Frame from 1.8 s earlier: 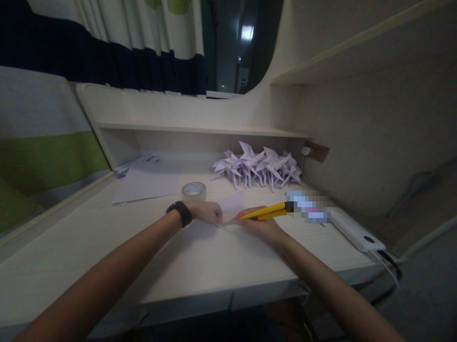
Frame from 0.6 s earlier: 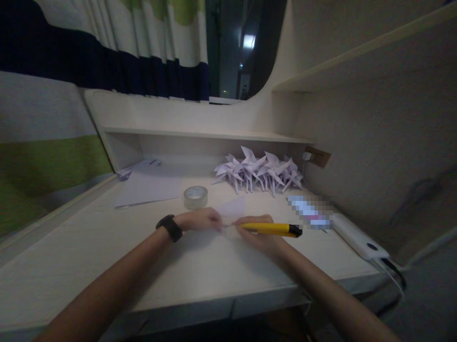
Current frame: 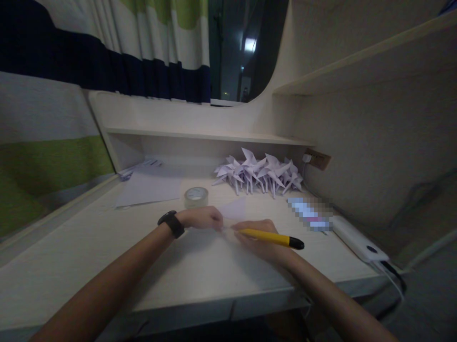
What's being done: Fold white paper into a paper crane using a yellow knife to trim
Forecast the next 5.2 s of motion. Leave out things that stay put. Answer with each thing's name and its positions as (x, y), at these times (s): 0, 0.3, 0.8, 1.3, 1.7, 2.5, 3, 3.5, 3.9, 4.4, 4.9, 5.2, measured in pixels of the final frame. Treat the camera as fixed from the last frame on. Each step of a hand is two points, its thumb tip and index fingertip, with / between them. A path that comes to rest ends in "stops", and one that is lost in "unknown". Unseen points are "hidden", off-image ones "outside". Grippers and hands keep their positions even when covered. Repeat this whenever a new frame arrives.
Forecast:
yellow utility knife: (267, 237) (267, 233) (287, 200) (280, 196) (276, 200) (276, 213) (276, 217) (276, 221) (274, 222) (271, 231) (264, 236) (257, 247)
folded white paper triangle: (231, 212) (232, 211) (232, 211) (235, 211) (227, 214) (216, 217) (209, 225) (211, 227) (211, 229) stops
left hand: (220, 227)/(218, 232) (218, 226)/(218, 231) (219, 224)/(217, 228) (225, 214)/(228, 215) (223, 217)/(227, 214) (224, 208)/(227, 214) (226, 213)/(230, 214) stops
right hand: (240, 233)/(234, 231) (239, 234)/(232, 231) (268, 199)/(263, 203) (271, 186)/(265, 199) (259, 200)/(258, 200) (242, 210)/(245, 203) (247, 208)/(248, 206) (245, 208)/(251, 208) (243, 210)/(247, 210) (240, 220)/(243, 215) (238, 228)/(237, 215) (231, 236)/(231, 218)

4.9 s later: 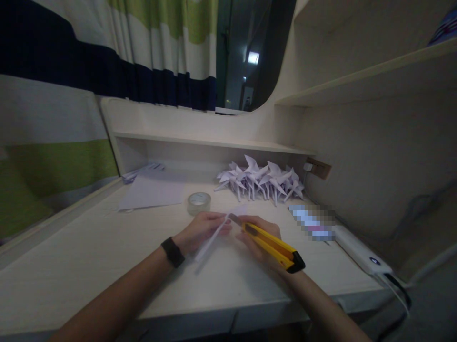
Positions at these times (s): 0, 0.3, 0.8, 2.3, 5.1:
yellow utility knife: (268, 244) (261, 254) (264, 252) (274, 250) (272, 231)
folded white paper triangle: (214, 237) (214, 238) (215, 240) (222, 229) (224, 218)
right hand: (242, 235)/(241, 222) (235, 243)/(235, 225) (236, 239)/(236, 225) (246, 242)/(246, 227) (238, 220)/(236, 212)

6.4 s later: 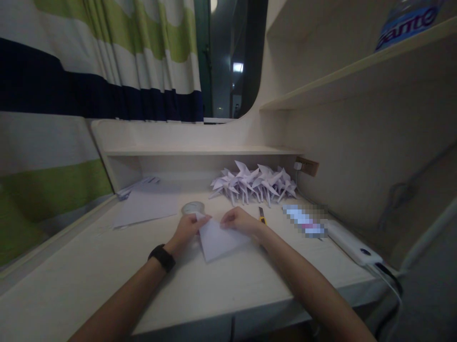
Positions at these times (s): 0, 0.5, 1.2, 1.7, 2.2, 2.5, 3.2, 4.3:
folded white paper triangle: (216, 239) (211, 238) (207, 223) (207, 224) (206, 226) (206, 226) (213, 226) (219, 226)
left hand: (211, 218)/(209, 224) (204, 217)/(202, 221) (195, 210)/(195, 214) (195, 210)/(195, 213) (196, 211)/(196, 215) (197, 211)/(196, 215) (199, 211)/(201, 213) (211, 223)/(212, 231)
right hand: (222, 228)/(221, 228) (229, 229)/(227, 230) (237, 212)/(237, 215) (239, 212)/(240, 215) (236, 210)/(235, 214) (236, 218)/(237, 218) (243, 212)/(243, 210) (224, 213)/(224, 216)

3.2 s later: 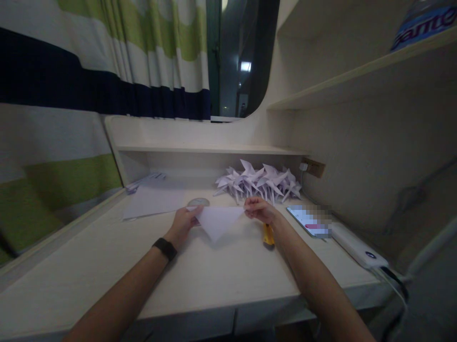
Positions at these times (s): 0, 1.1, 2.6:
folded white paper triangle: (218, 221) (224, 222) (242, 208)
left hand: (205, 207)/(206, 208) (217, 219)/(217, 226) (219, 224)/(218, 229)
right hand: (247, 209)/(247, 208) (229, 209)/(229, 212) (245, 195)/(247, 197)

